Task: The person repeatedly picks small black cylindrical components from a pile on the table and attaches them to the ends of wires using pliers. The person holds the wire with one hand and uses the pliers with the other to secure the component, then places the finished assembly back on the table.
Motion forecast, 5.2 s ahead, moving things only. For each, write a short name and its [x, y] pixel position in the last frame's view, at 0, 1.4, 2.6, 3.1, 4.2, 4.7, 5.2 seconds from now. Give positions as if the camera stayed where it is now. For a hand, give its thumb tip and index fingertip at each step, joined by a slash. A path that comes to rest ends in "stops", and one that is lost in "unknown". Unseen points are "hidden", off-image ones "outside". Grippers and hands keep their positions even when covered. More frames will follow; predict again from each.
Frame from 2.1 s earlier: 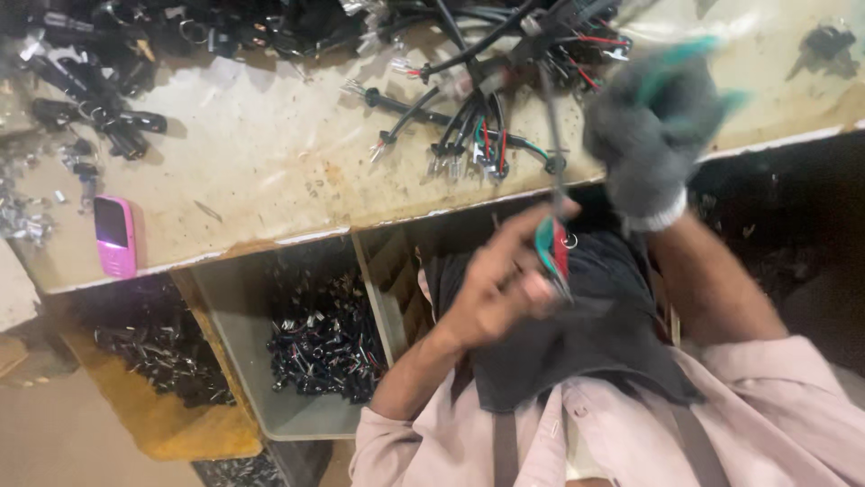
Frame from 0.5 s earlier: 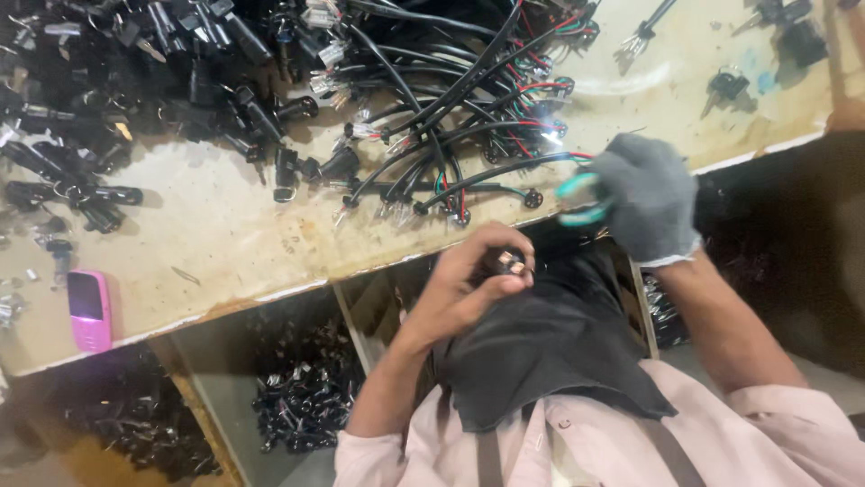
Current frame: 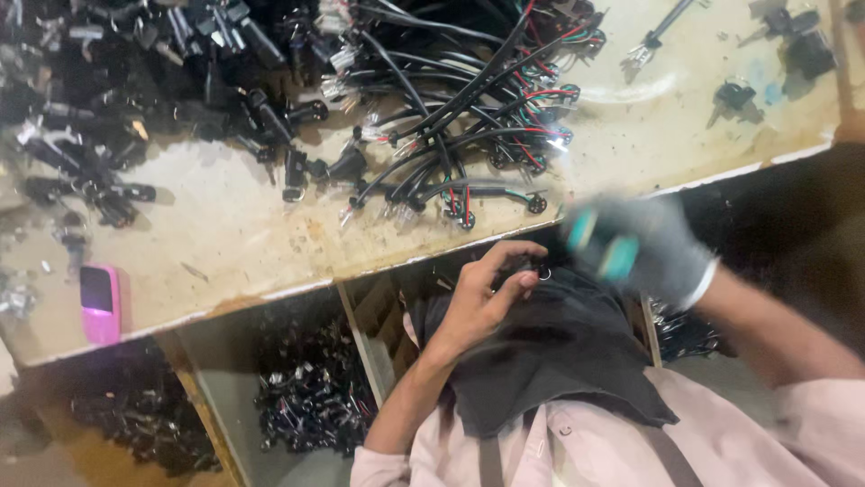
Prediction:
teal-handled pliers: [601, 243] [551, 202] [563, 295] [745, 225] [453, 220] [632, 144] [621, 177]
black cable with coloured leads: hidden [460, 156] [459, 199] [461, 188] [562, 303] hidden hidden
black cable with coloured leads: hidden hidden hidden hidden hidden [522, 126] [505, 130]
black cylindrical lock barrel: [346, 162] [348, 154] [515, 267] [529, 270] [475, 314] [475, 314] hidden
black cylindrical lock barrel: hidden hidden [305, 168] [305, 168] [305, 168] [321, 235] [507, 283]
left hand: [532, 278]/[539, 255] [359, 166]/[340, 143] [536, 259]/[541, 236] [537, 277]/[544, 251] [374, 229]/[373, 222] [337, 235]/[304, 215] [511, 281]/[527, 264]
right hand: [562, 241]/[549, 222] [574, 188]/[570, 173] [559, 266]/[540, 247] [607, 232]/[609, 229] [449, 227]/[474, 207] [601, 135]/[613, 120] [563, 221]/[560, 191]

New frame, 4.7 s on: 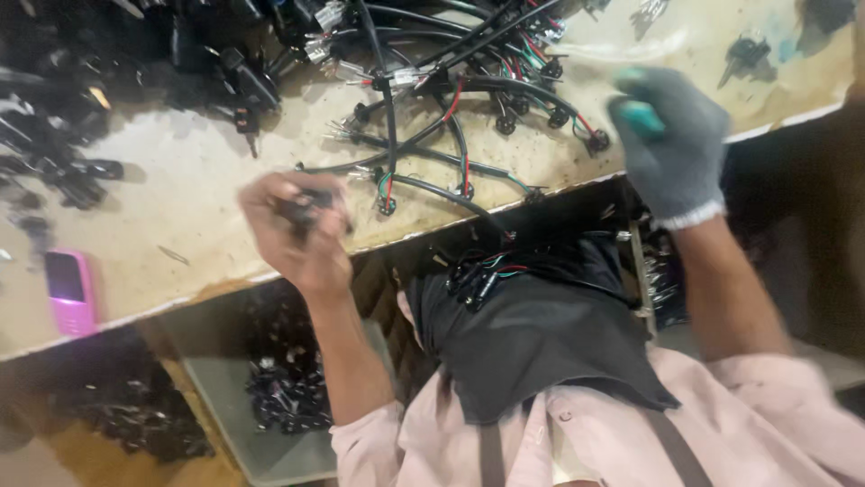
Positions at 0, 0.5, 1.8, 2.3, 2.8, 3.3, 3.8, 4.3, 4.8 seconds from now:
teal-handled pliers: [638, 106] [628, 141] [478, 174] [550, 180] [533, 303] [684, 189] [449, 136] [526, 258] [492, 216]
black cable with coloured leads: [520, 88] [504, 92] [575, 282] hidden hidden hidden hidden hidden hidden
black cable with coloured leads: hidden hidden hidden [462, 123] [445, 151] [437, 161] [451, 227] [598, 298] [443, 327]
black cylindrical lock barrel: [308, 210] [507, 257] [480, 275] hidden hidden hidden hidden hidden hidden
black cylindrical lock barrel: hidden hidden hidden [230, 106] [494, 247] [498, 261] [503, 324] [487, 324] [462, 255]
left hand: [326, 208]/[288, 188] [512, 254]/[528, 236] [488, 314]/[488, 306] [254, 110]/[227, 92] [504, 251]/[509, 225] [508, 271]/[503, 244] [481, 324]/[479, 223] [496, 341]/[520, 315] [478, 246]/[461, 232]
right hand: [605, 96]/[618, 80] [565, 190]/[562, 157] [494, 171]/[481, 132] [562, 172]/[560, 156] [556, 266]/[540, 249] [536, 223]/[531, 212] [422, 157]/[422, 113] [496, 253]/[484, 222] [496, 235]/[483, 201]

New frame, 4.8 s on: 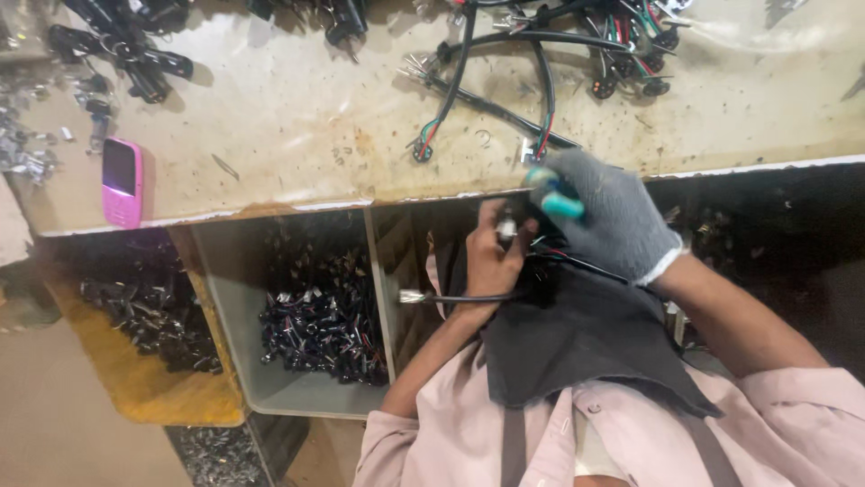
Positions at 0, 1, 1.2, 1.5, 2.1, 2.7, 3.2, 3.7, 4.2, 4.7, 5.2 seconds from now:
teal-handled pliers: [554, 193] [649, 235] [739, 149] [499, 93] [648, 63] [682, 94] [655, 140] [736, 94] [767, 214] [643, 36] [541, 158]
black cable with coloured leads: hidden hidden hidden hidden [540, 46] [554, 54] [562, 60] [593, 63] [562, 121] [608, 225] hidden
black cylindrical lock barrel: hidden hidden hidden hidden hidden hidden [391, 148] [536, 220] [561, 235] [628, 336] hidden
left hand: [528, 223]/[512, 207] [508, 260]/[526, 236] [606, 303]/[609, 330] [636, 221]/[640, 199] [152, 185]/[101, 189] [254, 27]/outside [404, 161]/[393, 121] [550, 228]/[564, 201] [577, 244]/[578, 222] [640, 354]/[671, 286] [420, 174]/[428, 160]
right hand: [553, 214]/[550, 175] [617, 223]/[612, 197] [676, 153]/[709, 102] [523, 92]/[517, 67] [639, 74]/[650, 51] [675, 93]/[676, 79] [654, 135]/[665, 125] [667, 141]/[682, 144] [650, 221]/[642, 239] [587, 43]/[591, 48] [540, 147]/[552, 111]

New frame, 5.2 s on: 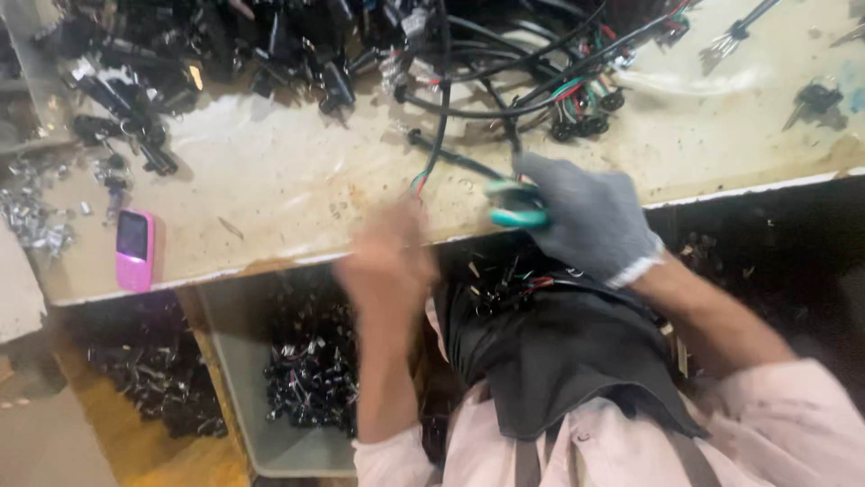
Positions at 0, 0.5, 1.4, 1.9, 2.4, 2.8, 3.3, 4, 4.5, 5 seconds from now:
teal-handled pliers: [516, 203] [549, 222] [545, 309] [704, 213] [515, 52] [405, 176] [667, 176] [597, 289] [602, 296] [636, 234]
black cable with coloured leads: [507, 115] [525, 112] [523, 168] [519, 172] [587, 227] hidden hidden hidden hidden hidden
black cable with coloured leads: hidden hidden hidden hidden hidden hidden [563, 107] [542, 141] [528, 148] [535, 151]
black cylindrical lock barrel: hidden [315, 143] [519, 267] [527, 274] hidden hidden hidden hidden hidden hidden
black cylindrical lock barrel: hidden hidden hidden hidden [378, 80] [378, 80] [379, 82] [535, 259] [542, 267] [554, 265]
left hand: [409, 224]/[416, 212] [336, 138]/[303, 113] [535, 276]/[531, 243] [546, 287]/[539, 251] [585, 339]/[606, 281] [551, 353]/[557, 334] [395, 92]/[374, 65] [534, 268]/[542, 245] [556, 275]/[561, 247] [563, 271]/[554, 241]
right hand: [514, 193]/[521, 162] [582, 214]/[588, 203] [555, 296]/[544, 265] [575, 252]/[608, 260] [505, 75]/[505, 59] [404, 187]/[415, 166] [631, 144]/[641, 132] [586, 258]/[574, 238] [580, 269]/[575, 256] [582, 250]/[584, 253]

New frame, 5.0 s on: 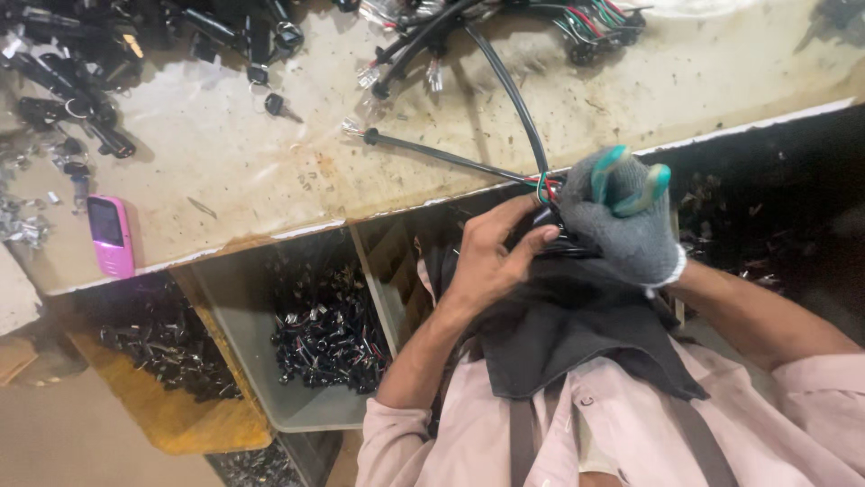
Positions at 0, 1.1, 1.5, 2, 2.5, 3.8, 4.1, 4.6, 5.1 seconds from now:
teal-handled pliers: [629, 181] [537, 147] [522, 144] [577, 148] [628, 93] [647, 109] outside [568, 132] [559, 259]
black cable with coloured leads: [514, 95] [596, 238] hidden hidden hidden hidden hidden hidden hidden
black cable with coloured leads: [446, 157] [446, 157] [442, 111] [459, 130] [504, 104] [497, 182] hidden hidden hidden
black cable with coloured leads: hidden hidden hidden hidden hidden [432, 51] [440, 41] [476, 104] [449, 155]
black cylindrical lock barrel: hidden hidden hidden [321, 31] [407, 155] hidden hidden hidden hidden
black cylindrical lock barrel: hidden hidden hidden hidden hidden hidden hidden [307, 141] [510, 228]
left hand: [550, 227]/[540, 194] [522, 265]/[520, 234] [347, 84]/[342, 55] [342, 64]/[337, 21] [447, 152]/[424, 123] [529, 265]/[558, 207] [454, 193]/[451, 182] [327, 163]/[297, 149] [527, 231]/[529, 207]
right hand: [571, 202]/[573, 206] [514, 156]/[523, 104] [539, 136]/[534, 120] [597, 146]/[573, 124] [622, 97]/[622, 74] [608, 95]/[587, 87] [561, 6]/outside [564, 136]/[568, 104] [544, 259]/[531, 235]

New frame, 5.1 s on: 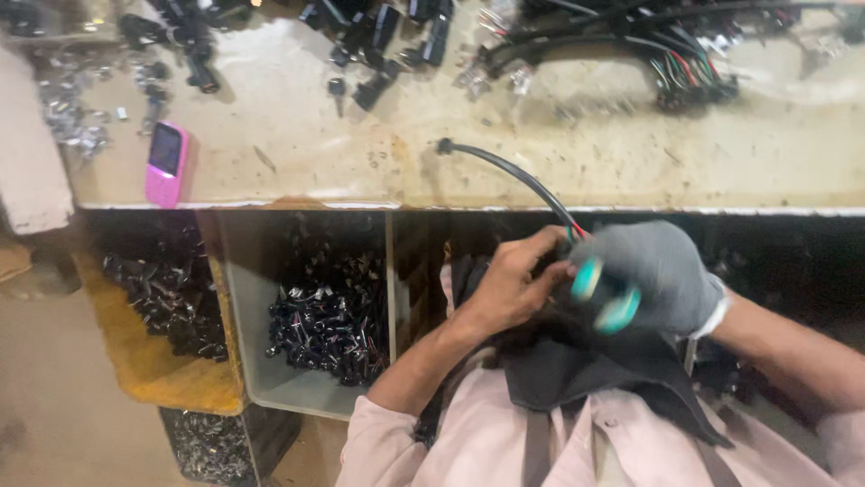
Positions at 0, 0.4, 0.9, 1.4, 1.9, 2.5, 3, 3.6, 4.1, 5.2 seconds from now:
teal-handled pliers: [603, 295] [778, 286] [823, 9] [766, 190] [749, 172] [690, 236] [645, 154] [595, 64] [641, 64] [662, 133]
black cable with coloured leads: [516, 172] [530, 188] [618, 274] hidden hidden hidden hidden hidden hidden hidden
black cable with coloured leads: hidden hidden hidden [684, 92] [695, 82] [600, 116] [587, 120] hidden hidden hidden
black cylindrical lock barrel: [557, 254] [574, 274] hidden hidden hidden hidden hidden hidden hidden hidden
black cylindrical lock barrel: hidden hidden [373, 85] [392, 130] [572, 248] [579, 239] [573, 248] hidden hidden hidden
left hand: [574, 261]/[580, 240] [584, 290]/[580, 257] [542, 252]/[554, 219] [399, 143]/[401, 115] [573, 260]/[584, 236] [594, 254]/[597, 223] [589, 261]/[596, 242] [614, 293]/[648, 254] unknown
right hand: [587, 291]/[582, 265] [630, 287]/[649, 286] [809, 28]/[820, 15] [748, 181]/[772, 173] [704, 194]/[721, 172] [613, 237]/[620, 221] [590, 231]/[601, 211] [607, 92]/[624, 57] [655, 65]/[658, 32] [667, 105]/[669, 88]

